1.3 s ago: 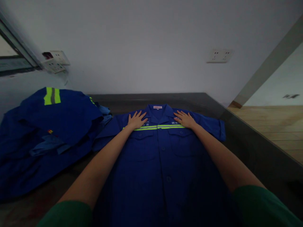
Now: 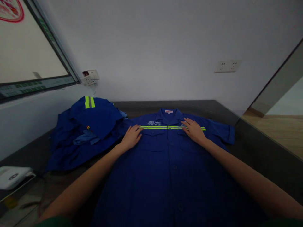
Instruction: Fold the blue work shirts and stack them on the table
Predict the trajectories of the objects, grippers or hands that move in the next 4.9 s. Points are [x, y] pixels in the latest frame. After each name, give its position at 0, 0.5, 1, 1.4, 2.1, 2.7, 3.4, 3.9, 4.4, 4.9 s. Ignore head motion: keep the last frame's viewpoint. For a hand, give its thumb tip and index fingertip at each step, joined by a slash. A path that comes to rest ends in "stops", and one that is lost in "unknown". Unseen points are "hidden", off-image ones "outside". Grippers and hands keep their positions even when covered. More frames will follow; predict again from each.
pile of blue work shirts: [86, 131] [86, 131] [81, 134] [71, 128] stops
left hand: [140, 136]/[143, 130] [152, 159]/[155, 147] [121, 129]/[122, 127] [103, 127]/[103, 124] [133, 129]/[135, 124] [112, 132]/[110, 129] [116, 133]/[111, 125] unknown
right hand: [183, 128]/[181, 122] [185, 159]/[181, 147] [168, 163]/[164, 150] [161, 166]/[157, 152] [150, 162]/[147, 150] [141, 134]/[140, 130] [147, 123]/[147, 120] [161, 121]/[161, 120] [161, 120]/[162, 120] [141, 136]/[141, 130]

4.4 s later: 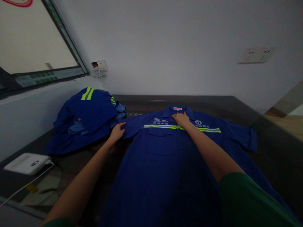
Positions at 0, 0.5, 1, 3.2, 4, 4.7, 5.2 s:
blue work shirt with reflective stripes: [180, 161] [181, 162] [181, 162] [184, 176] [186, 174] [183, 170] [187, 180]
right hand: [173, 116]/[174, 116] [152, 132]/[153, 125] [179, 128]/[178, 121] outside outside [128, 146]/[126, 137] [150, 125]/[146, 123]

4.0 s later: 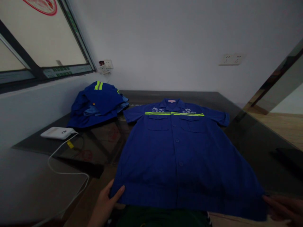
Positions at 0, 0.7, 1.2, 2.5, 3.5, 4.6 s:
right hand: [262, 198]/[257, 192] [133, 122]/[131, 116] [150, 108]/[146, 107] [171, 112]/[166, 110] [171, 115]/[167, 106] [176, 112]/[179, 103]

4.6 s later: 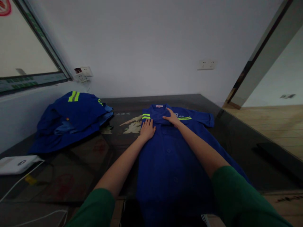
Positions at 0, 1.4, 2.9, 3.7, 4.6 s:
left hand: [155, 126]/[152, 120] [154, 118]/[155, 114] [159, 126]/[158, 119] [152, 113]/[149, 110] [148, 126]/[150, 121]
right hand: [164, 117]/[166, 109] [162, 124]/[159, 121] [163, 130]/[160, 127] [160, 137]/[157, 131] [161, 136]/[157, 130]

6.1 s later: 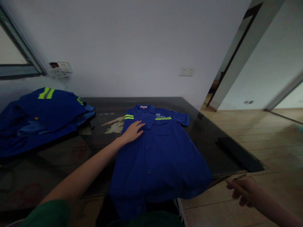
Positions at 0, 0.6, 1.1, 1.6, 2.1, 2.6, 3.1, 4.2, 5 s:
blue work shirt with reflective stripes: [151, 148] [154, 151] [154, 149] [146, 148] [144, 150] stops
left hand: [143, 133]/[145, 126] [182, 131]/[182, 128] [182, 120]/[184, 118] [146, 110]/[142, 103] [139, 117]/[140, 114] [134, 123]/[135, 119] [137, 126]/[142, 121] [140, 126]/[144, 122] [142, 128]/[144, 126]
right hand: [225, 179]/[228, 189] [208, 185]/[207, 179] [200, 183]/[199, 172] [174, 201]/[166, 187] [171, 199]/[164, 190] outside/[148, 212] [146, 128]/[142, 128] [150, 121]/[146, 123] [145, 123]/[144, 122]

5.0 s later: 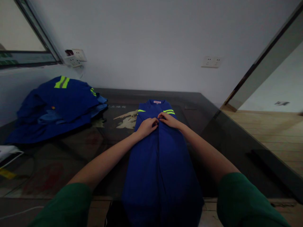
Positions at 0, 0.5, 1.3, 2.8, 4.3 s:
blue work shirt with reflective stripes: [159, 150] [158, 141] hidden [157, 140] [157, 142]
left hand: [156, 126]/[158, 124] [160, 128]/[164, 122] [162, 130]/[164, 125] [161, 130]/[164, 125] [156, 125]/[158, 123]
right hand: [160, 120]/[158, 120] [167, 105]/[164, 105] unknown

